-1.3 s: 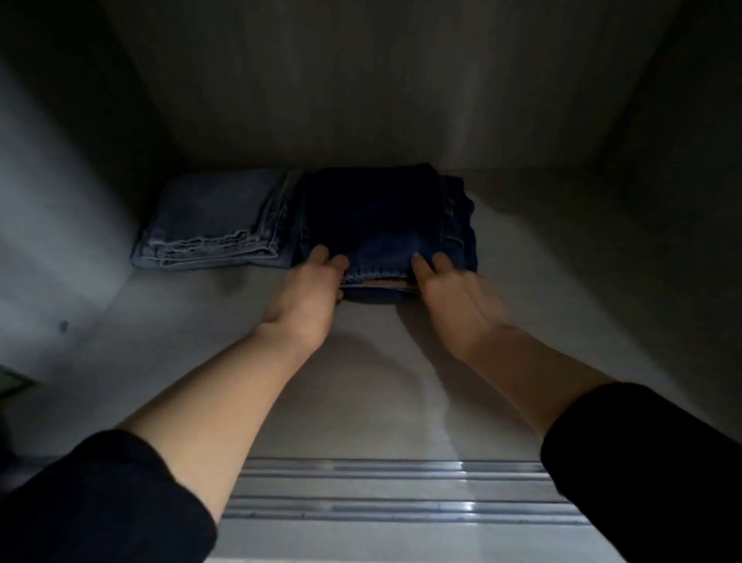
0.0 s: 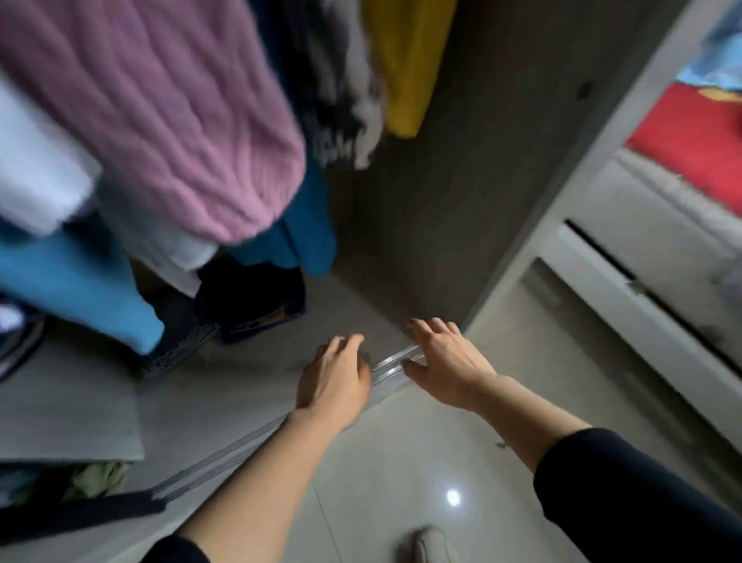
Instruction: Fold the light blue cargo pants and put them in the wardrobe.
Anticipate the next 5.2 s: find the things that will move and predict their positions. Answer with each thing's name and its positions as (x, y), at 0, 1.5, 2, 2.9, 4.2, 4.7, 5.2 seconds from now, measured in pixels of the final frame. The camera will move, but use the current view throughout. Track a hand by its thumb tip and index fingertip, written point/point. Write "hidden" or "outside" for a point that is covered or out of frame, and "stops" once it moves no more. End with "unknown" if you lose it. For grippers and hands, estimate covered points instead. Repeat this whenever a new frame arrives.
left hand: (363, 355)/(364, 330) outside outside outside outside outside outside
right hand: (402, 356)/(409, 315) outside outside outside outside outside outside

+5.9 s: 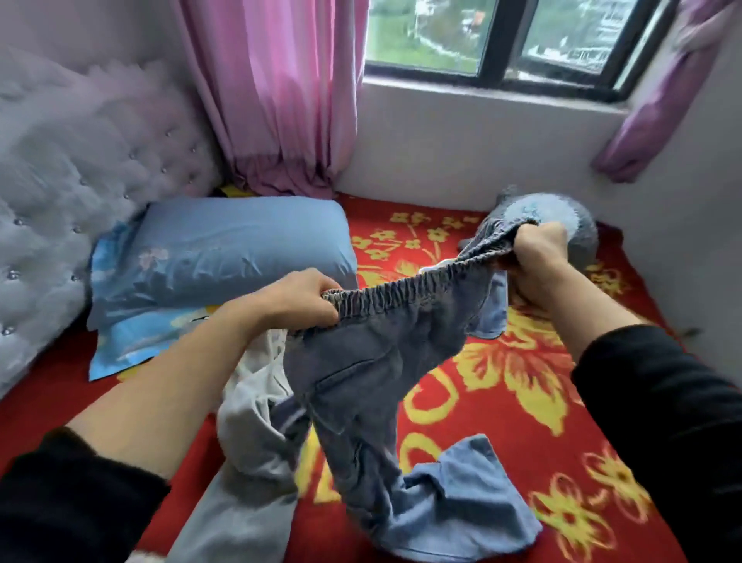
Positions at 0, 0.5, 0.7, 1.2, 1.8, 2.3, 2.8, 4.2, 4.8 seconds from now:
light blue cargo pants: (377, 383) (512, 331) (600, 270) (574, 256) (590, 95) (563, 314) (513, 463) (494, 466) (429, 447)
left hand: (326, 318)/(336, 320) (462, 158)/(442, 208) outside/(551, 6) (524, 8)/(514, 15) outside (486, 287)/(491, 285) outside outside outside
right hand: (510, 236)/(505, 232) outside outside outside outside (693, 293)/(666, 292) outside (550, 483)/(558, 486) (387, 466)/(391, 469)

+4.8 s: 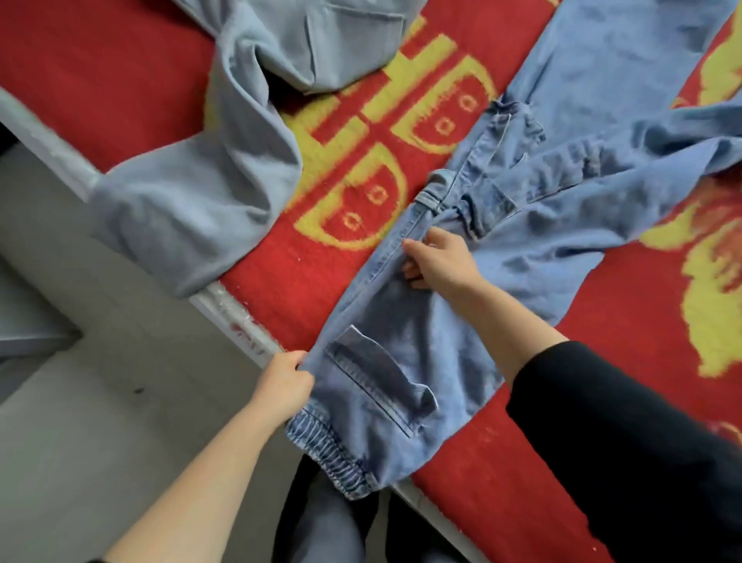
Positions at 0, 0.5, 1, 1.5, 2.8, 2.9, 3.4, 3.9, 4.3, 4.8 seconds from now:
light blue cargo pants: (487, 261) (499, 241) (551, 189) (563, 168) (509, 218) (500, 228) (473, 265) (468, 315) (427, 453) (504, 434)
left hand: (300, 379)/(312, 379) (405, 246)/(404, 233) (545, 160)/(522, 154) (554, 149)/(542, 154) (423, 233)/(426, 238) (399, 261)/(398, 273) (357, 315)/(345, 322) (355, 407)/(356, 319) outside (368, 461)/(402, 448)
right hand: (405, 245)/(409, 252) (493, 195)/(482, 194) (673, 118)/(677, 132) outside (519, 272)/(546, 246) (506, 299)/(557, 279) (441, 373)/(441, 380) (437, 477)/(464, 456) outside (546, 556)/(549, 519)

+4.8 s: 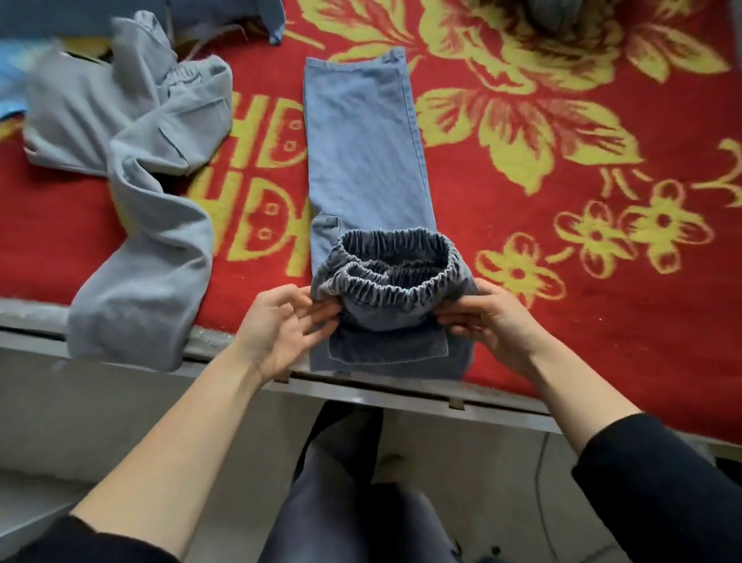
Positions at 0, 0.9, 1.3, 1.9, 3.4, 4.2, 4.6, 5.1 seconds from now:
light blue cargo pants: (380, 255) (363, 137) (370, 163) (370, 163) (376, 196) (374, 208) (373, 211) (378, 255)
left hand: (317, 307)/(332, 291) (316, 63)/(314, 61) (342, 115)/(334, 86) (367, 256)/(362, 221) (331, 154)/(335, 152) (353, 157)/(335, 156) (345, 194)/(330, 178) (345, 281)/(334, 247)
right hand: (448, 308)/(441, 291) (385, 72)/(395, 75) (383, 118)/(395, 95) (414, 267)/(397, 220) (391, 143)/(399, 141) (383, 165)/(373, 140) (386, 178)/(382, 171) (413, 246)/(406, 219)

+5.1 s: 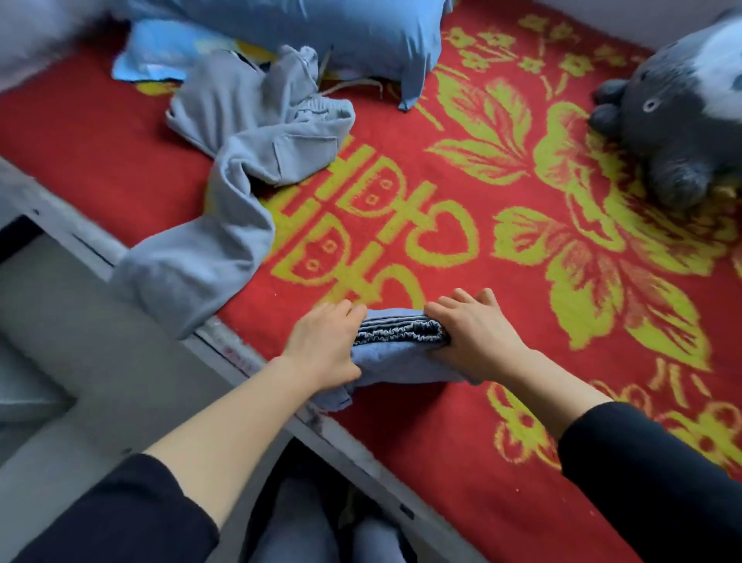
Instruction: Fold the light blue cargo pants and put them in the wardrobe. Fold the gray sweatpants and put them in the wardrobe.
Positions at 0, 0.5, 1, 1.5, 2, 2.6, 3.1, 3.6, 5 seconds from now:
light blue cargo pants: (394, 352) outside outside outside outside outside outside outside hidden
left hand: (354, 357)/(360, 321) outside outside outside outside outside outside outside outside
right hand: (431, 355)/(437, 328) (92, 534)/(82, 479) outside outside outside outside outside outside outside

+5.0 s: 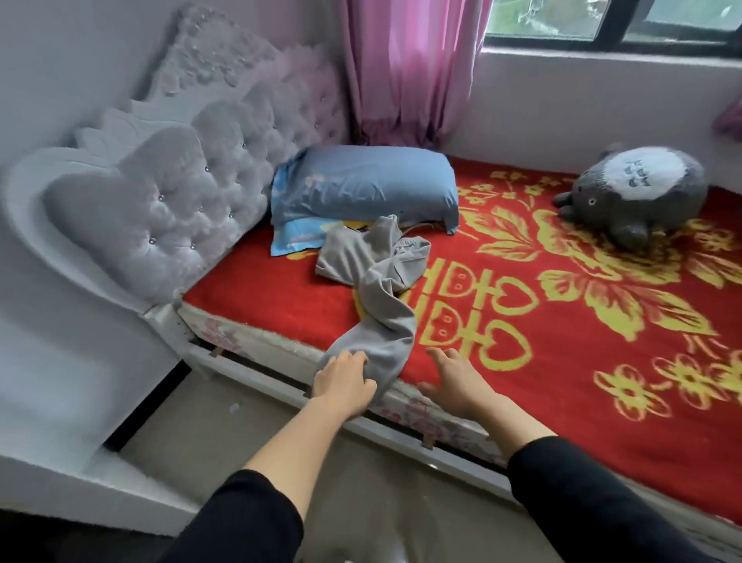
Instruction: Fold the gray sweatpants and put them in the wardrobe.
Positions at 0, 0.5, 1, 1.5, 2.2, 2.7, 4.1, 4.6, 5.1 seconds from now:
gray sweatpants: (373, 290) (373, 290) (373, 290) (370, 310) (379, 309) (364, 314) (539, 180) (588, 92) (599, 120)
left hand: (368, 376)/(364, 357) (382, 257)/(381, 254) (400, 260)/(397, 248) (402, 283)/(403, 285) (400, 257)/(403, 255) (356, 231)/(366, 229) outside outside (578, 8)/(580, 9)
right hand: (418, 384)/(427, 344) (411, 269)/(422, 255) (416, 275)/(424, 268) (414, 258)/(432, 268) (423, 269)/(416, 269) (415, 236)/(415, 234) outside outside outside

